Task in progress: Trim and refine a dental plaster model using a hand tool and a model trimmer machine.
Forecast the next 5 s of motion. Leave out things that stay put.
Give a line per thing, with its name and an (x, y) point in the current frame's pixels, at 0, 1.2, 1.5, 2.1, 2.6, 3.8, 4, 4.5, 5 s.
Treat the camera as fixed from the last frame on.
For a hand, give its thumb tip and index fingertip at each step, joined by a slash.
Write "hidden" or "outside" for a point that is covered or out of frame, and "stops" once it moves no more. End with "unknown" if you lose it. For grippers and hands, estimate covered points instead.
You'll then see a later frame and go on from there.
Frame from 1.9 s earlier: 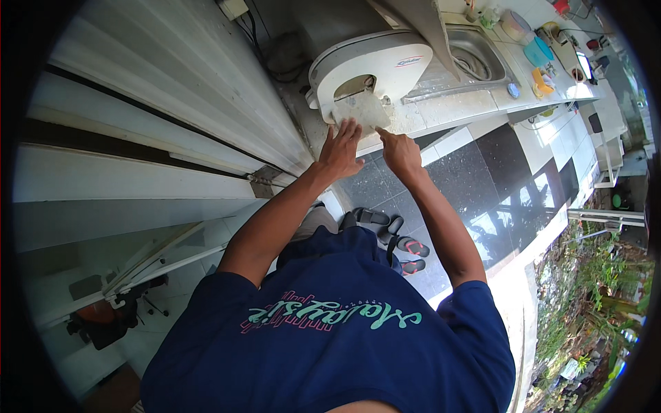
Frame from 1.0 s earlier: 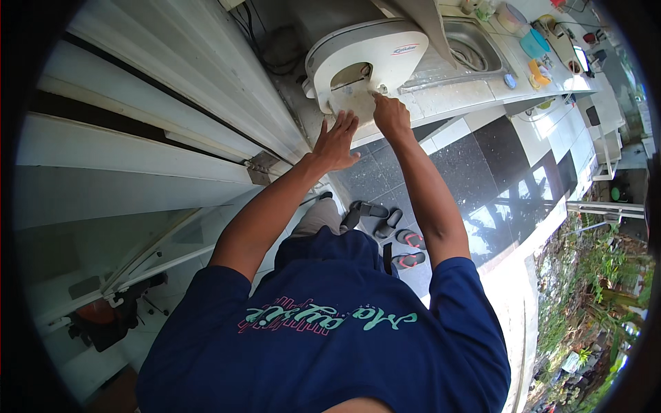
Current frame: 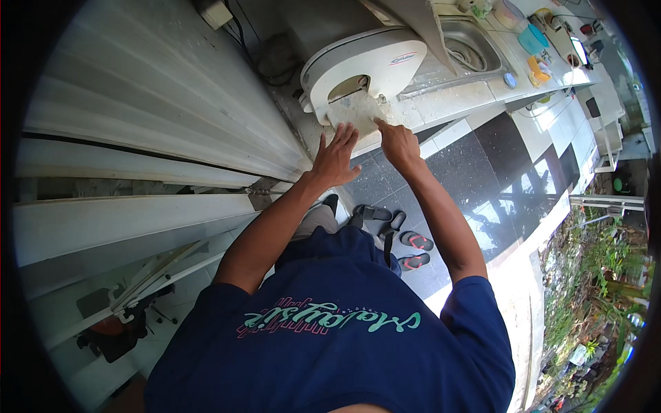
small knife with a dark handle: (376, 121) (366, 124) (383, 139) (420, 237) (417, 181) (372, 100) (400, 144) (407, 208) (417, 225)
left hand: (356, 168)/(354, 131) (353, 173)/(344, 135) (368, 141)/(351, 112) (381, 117)/(368, 96) (390, 138)/(389, 116) (362, 144)/(351, 115) (365, 114)/(358, 97) (381, 116)/(370, 98) (413, 164)/(420, 131)
right hand: (386, 130)/(377, 119) (376, 132)/(368, 123) (393, 151)/(388, 141) (420, 246)/(421, 236) (417, 191)/(418, 172) (379, 113)/(374, 102) (405, 156)/(403, 144) (408, 216)/(411, 203) (417, 233)/(418, 222)

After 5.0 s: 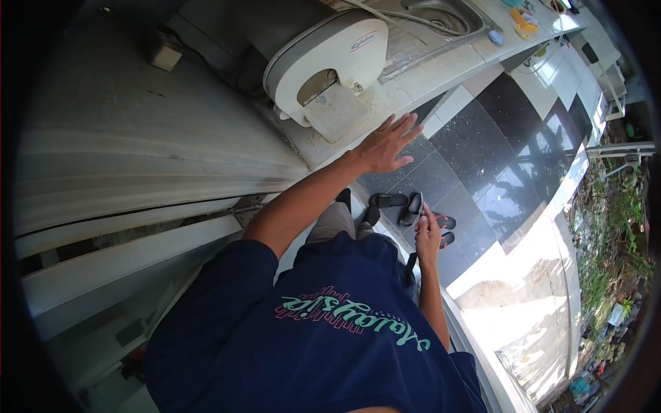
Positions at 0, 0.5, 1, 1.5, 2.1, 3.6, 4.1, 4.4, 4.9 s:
small knife with a dark handle: (422, 210) (429, 204) (421, 202) (344, 176) (321, 150) (337, 147) (334, 147) (334, 159) (347, 134)
left hand: (405, 147)/(404, 111) (372, 118)/(345, 91) (358, 165)/(349, 133) (325, 152)/(333, 132) (311, 154)/(308, 159) (340, 171)/(316, 151) (328, 168)/(308, 141) (324, 156)/(317, 131) (325, 154)/(326, 133)
right hand: (424, 218)/(423, 207) (429, 213)/(429, 204) (420, 209)/(420, 199) (348, 176)/(340, 177) (325, 152)/(310, 154) (338, 152)/(329, 158) (333, 154)/(328, 158) (328, 158)/(325, 159) (339, 142)/(331, 149)

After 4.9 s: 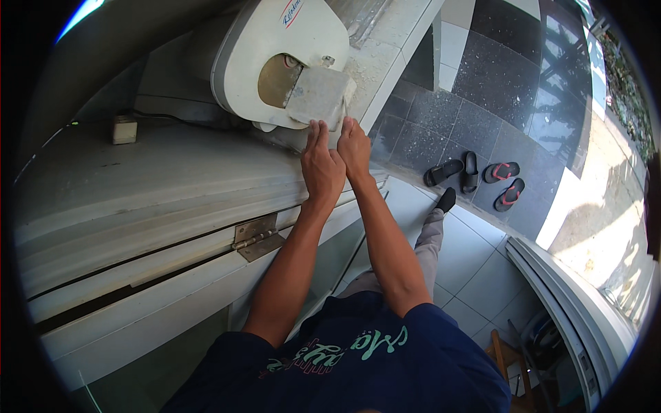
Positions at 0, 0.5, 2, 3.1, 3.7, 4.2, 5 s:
small knife with a dark handle: (346, 115) (338, 129) (338, 133) (333, 137) (336, 128) (381, 131) (368, 139)
left hand: (331, 146)/(322, 124) (330, 146)/(322, 122) (327, 144)/(322, 125) (333, 144)/(324, 122) (331, 145)/(321, 122) (313, 128)/(303, 121) (364, 155)/(361, 146)
right hand: (341, 127)/(339, 139) (330, 132)/(338, 137) (328, 133)/(325, 144) (328, 147)/(322, 153) (332, 128)/(330, 137) (383, 138)/(376, 149) (376, 145)/(379, 144)

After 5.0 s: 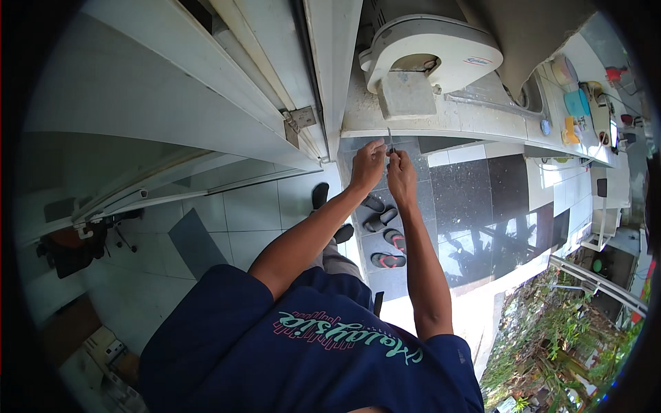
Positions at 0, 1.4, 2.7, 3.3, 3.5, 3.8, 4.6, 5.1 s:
small knife with a dark handle: (391, 146) (379, 131) (381, 131) (377, 124) (376, 110) (373, 104) (395, 127) (391, 91)
left hand: (378, 150)/(380, 142) (387, 137)/(380, 133) (390, 144)/(380, 135) (383, 125)/(380, 128) (385, 116)/(381, 118) (383, 109)/(380, 114) (374, 148)/(361, 138) (381, 174)/(381, 164)
right hand: (393, 155)/(391, 155) (375, 132)/(374, 136) (371, 139)/(366, 148) (371, 125)/(367, 133) (369, 123)/(368, 129) (365, 115)/(366, 118) (393, 139)/(391, 135) (397, 102)/(393, 94)

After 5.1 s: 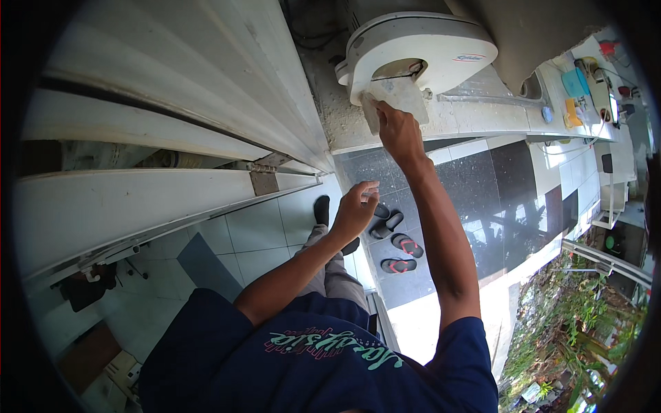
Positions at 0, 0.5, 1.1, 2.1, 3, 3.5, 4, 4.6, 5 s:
small knife with a dark handle: (376, 103) (374, 128) (415, 224) (392, 174) (376, 98) (379, 91) (395, 120) (382, 167) (377, 148)
left hand: (375, 195)/(375, 183) (370, 168)/(367, 147) (422, 124)/(402, 90) (368, 150)/(355, 115) (369, 140)/(366, 106) (368, 180)/(367, 162) (360, 154)/(357, 135) (368, 162)/(371, 156) (380, 165)/(370, 144)
right hand: (384, 115)/(378, 107) (387, 146)/(378, 126) (413, 240)/(416, 226) (397, 183)/(399, 171) (389, 116)/(381, 102) (392, 98)/(387, 95) (407, 124)/(401, 123) (389, 174)/(373, 183) (377, 149)/(368, 161)

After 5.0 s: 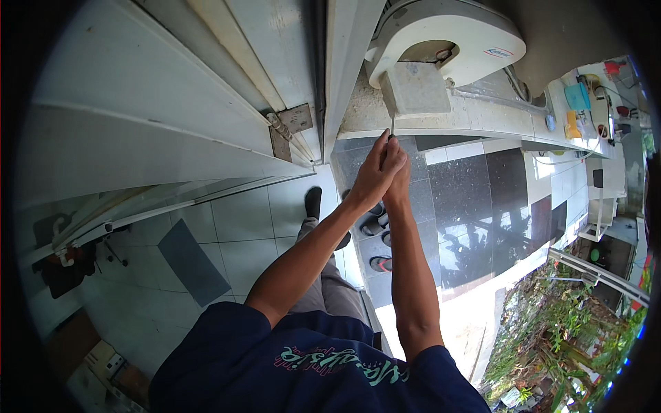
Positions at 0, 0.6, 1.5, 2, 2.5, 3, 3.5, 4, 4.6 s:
small knife with a dark handle: (391, 133) (382, 108) (384, 106) (380, 101) (380, 93) (381, 125) (379, 95) (401, 196) (432, 155)
left hand: (398, 150)/(386, 128) (387, 140)/(378, 116) (395, 131)/(380, 108) (396, 125)/(384, 109) (390, 112)/(382, 104) (384, 143)/(375, 124) (381, 114)/(381, 96) (407, 123)/(389, 88) (400, 117)/(387, 86)
right hand: (393, 135)/(380, 147) (384, 119)/(370, 126) (379, 113)/(371, 124) (375, 111)/(368, 122) (370, 105)/(363, 116) (378, 130)/(371, 135) (374, 105)/(368, 111) (399, 200)/(385, 201) (429, 166)/(435, 150)

